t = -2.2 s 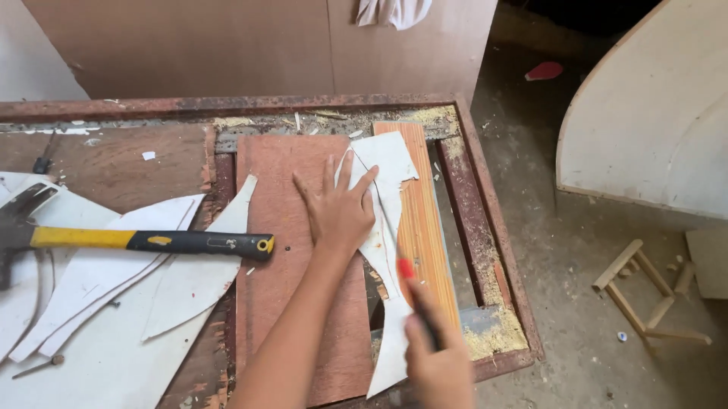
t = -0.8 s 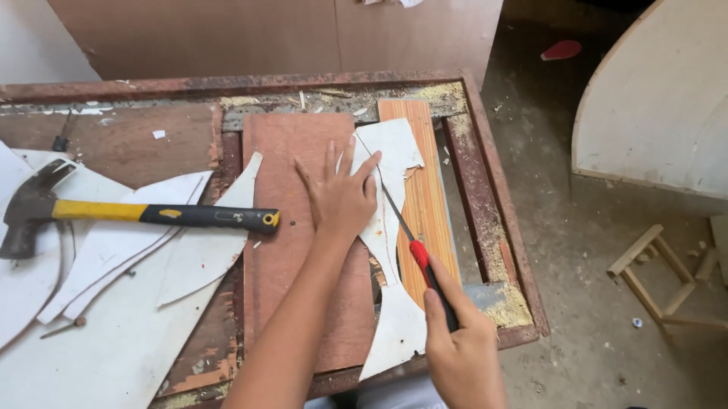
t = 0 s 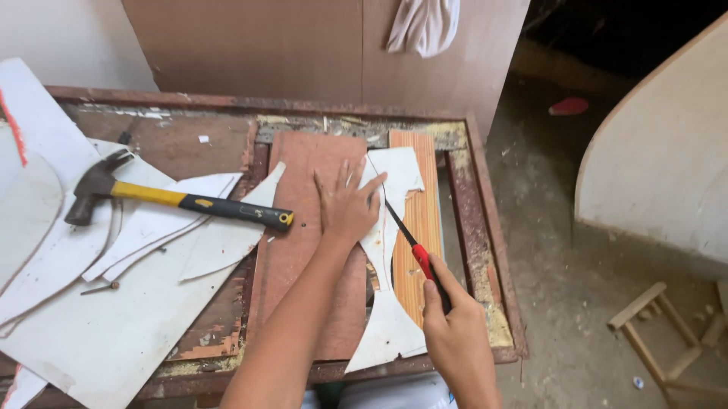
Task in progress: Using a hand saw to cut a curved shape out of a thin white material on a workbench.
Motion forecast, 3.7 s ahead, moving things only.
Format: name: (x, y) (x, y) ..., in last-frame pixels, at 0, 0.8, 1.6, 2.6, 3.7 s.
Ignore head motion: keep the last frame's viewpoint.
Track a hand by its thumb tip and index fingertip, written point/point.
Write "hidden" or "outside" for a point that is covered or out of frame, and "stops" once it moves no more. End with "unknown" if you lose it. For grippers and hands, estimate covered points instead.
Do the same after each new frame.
hand saw with red and black handle: (419, 253) (422, 265) (400, 244) (407, 218) (396, 215)
right hand: (428, 284)/(429, 252) (430, 310)/(427, 267) (405, 279)/(401, 241) (411, 239)/(416, 217) (397, 235)/(396, 212)

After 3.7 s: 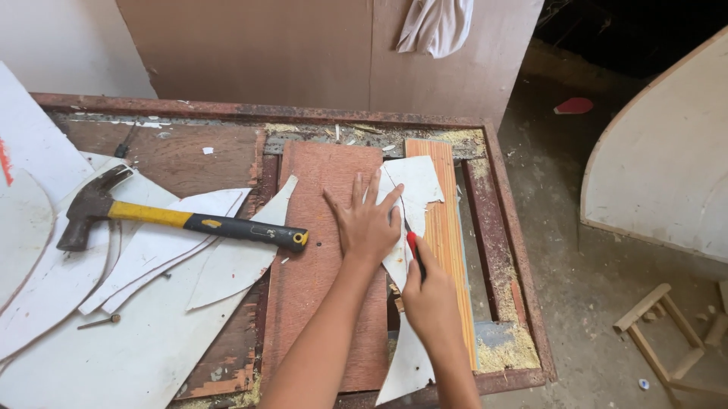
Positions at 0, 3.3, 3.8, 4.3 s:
hand saw with red and black handle: (413, 242) hidden (466, 337) (464, 319)
curved white board with marked line: (398, 257) (415, 263) (406, 256) (402, 252)
left hand: (394, 208)/(401, 185) (386, 230)/(392, 193) (398, 208)/(412, 186) (397, 202)/(412, 181)

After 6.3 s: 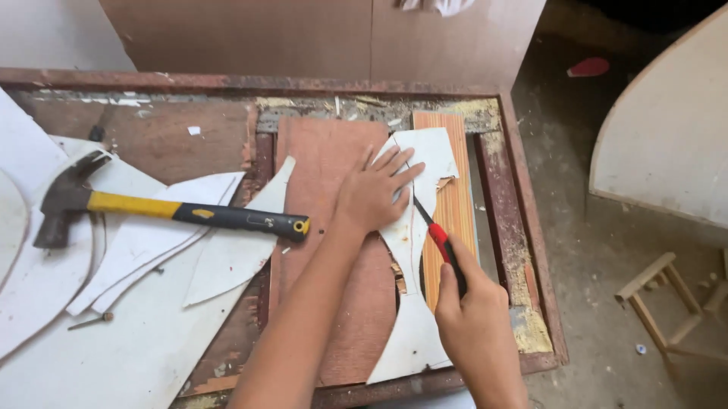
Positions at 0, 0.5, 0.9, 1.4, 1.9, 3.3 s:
hand saw with red and black handle: (437, 234) (419, 237) (442, 229) (433, 248) (408, 250) (617, 304)
curved white board with marked line: (408, 241) (402, 235) (411, 234) (408, 239) (419, 222) (542, 102)
left hand: (408, 189)/(425, 164) (409, 189)/(395, 139) (402, 184)/(396, 142) (399, 183)/(400, 146) (396, 177)/(386, 140) outside
right hand: (447, 270)/(440, 237) (413, 286)/(419, 244) (445, 276)/(432, 258) (438, 325)/(415, 294) (430, 340)/(402, 343) (639, 392)/(616, 364)

